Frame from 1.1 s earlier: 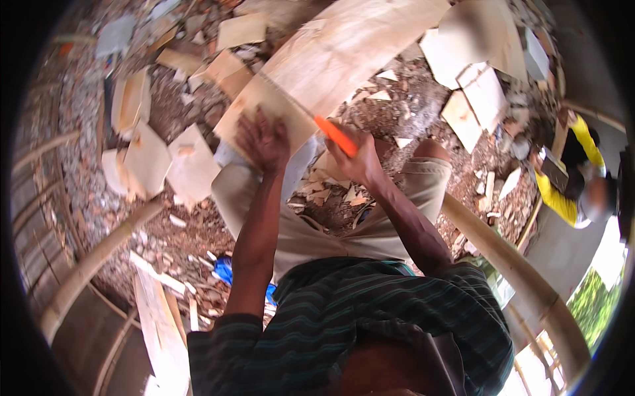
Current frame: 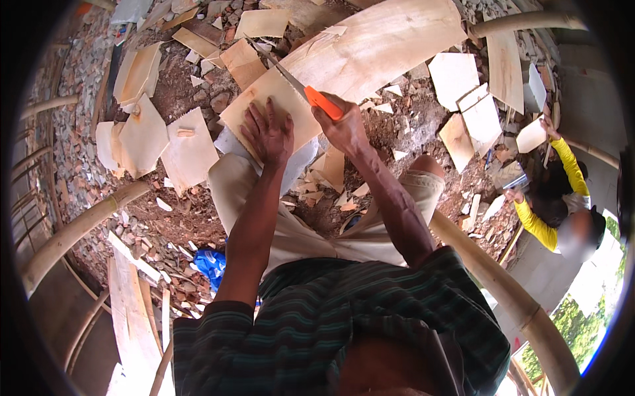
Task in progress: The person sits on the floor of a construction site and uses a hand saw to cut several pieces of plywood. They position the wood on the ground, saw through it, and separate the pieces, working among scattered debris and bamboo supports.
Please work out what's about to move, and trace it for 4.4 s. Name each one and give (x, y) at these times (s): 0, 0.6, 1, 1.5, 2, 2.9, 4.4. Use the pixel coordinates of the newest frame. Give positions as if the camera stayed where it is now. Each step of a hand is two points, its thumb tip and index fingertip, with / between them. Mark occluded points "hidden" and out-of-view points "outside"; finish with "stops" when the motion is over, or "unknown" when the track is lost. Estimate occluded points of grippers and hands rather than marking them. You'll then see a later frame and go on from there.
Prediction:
hand saw with orange handle: (309, 93) (321, 111) (304, 87) (303, 90) (304, 91) (324, 118) (322, 113)
right hand: (321, 119)/(321, 103) (334, 134)/(337, 116) (318, 114)/(319, 102) (321, 123)/(323, 110) (322, 122)/(324, 106) (339, 143)/(340, 125) (339, 142)/(340, 126)

